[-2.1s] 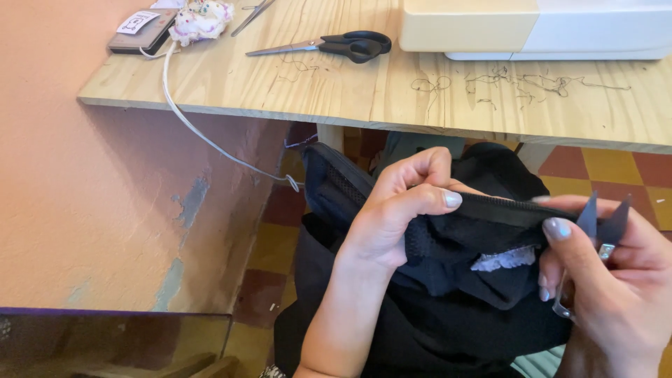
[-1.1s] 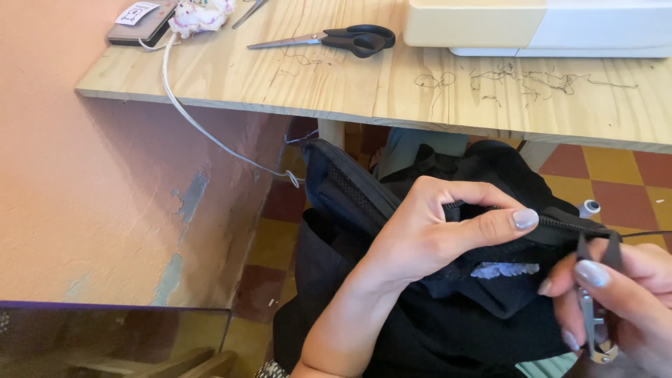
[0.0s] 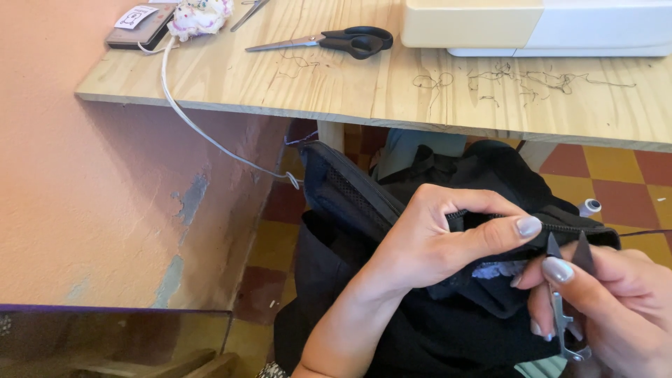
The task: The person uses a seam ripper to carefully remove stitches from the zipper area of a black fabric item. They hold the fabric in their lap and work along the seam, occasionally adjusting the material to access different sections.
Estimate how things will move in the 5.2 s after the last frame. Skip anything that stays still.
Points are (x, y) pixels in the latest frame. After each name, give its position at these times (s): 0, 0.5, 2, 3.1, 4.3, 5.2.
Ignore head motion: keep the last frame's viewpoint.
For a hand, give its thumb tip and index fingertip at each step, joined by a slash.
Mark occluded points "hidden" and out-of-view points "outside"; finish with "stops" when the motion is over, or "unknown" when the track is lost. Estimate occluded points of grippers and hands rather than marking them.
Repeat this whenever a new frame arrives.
black zippered garment: (446, 283) (447, 282) (444, 283) (446, 269) stops
metal thread snips: (568, 296) (574, 301) (557, 289) (564, 299) (556, 295) (551, 291)
left hand: (527, 225)/(534, 235) (524, 223)/(529, 232) (532, 224)/(538, 249) (503, 204)/(517, 208) (510, 207)/(523, 219) (513, 209)/(530, 214)

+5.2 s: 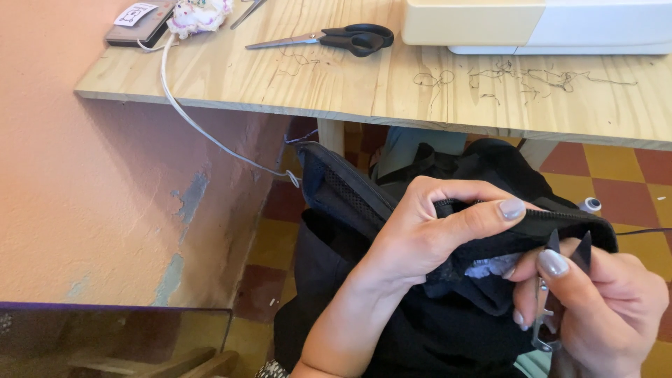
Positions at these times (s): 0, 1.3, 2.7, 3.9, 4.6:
black zippered garment: (446, 271) (447, 271) (442, 283) (446, 294) (445, 289)
metal thread snips: (552, 290) (549, 288) (591, 312) (568, 307) (550, 295)
left hand: (515, 207)/(532, 212) (513, 204)/(528, 216) (524, 238)/(539, 221) (527, 233)/(540, 227) (515, 229)/(535, 217)
right hand: (553, 254)/(518, 272) (550, 251)/(515, 268) (586, 270)/(554, 288) (555, 273)/(527, 300) (543, 259)/(514, 280)

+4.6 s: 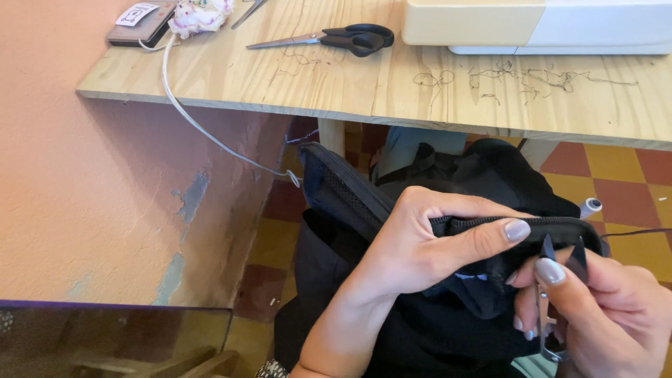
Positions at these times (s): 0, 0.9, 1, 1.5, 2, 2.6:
black zippered garment: (446, 290) (448, 272) stops
metal thread snips: (552, 296) (567, 300) (567, 304) (564, 307) (565, 308) (560, 303)
left hand: (517, 230)/(536, 218) (508, 224)/(529, 213) (506, 223)/(528, 212) stops
right hand: (545, 260)/(516, 281) (567, 262)/(531, 285) (560, 264)/(526, 290) (558, 269)/(524, 295) (558, 268)/(526, 298) (557, 265)/(524, 292)

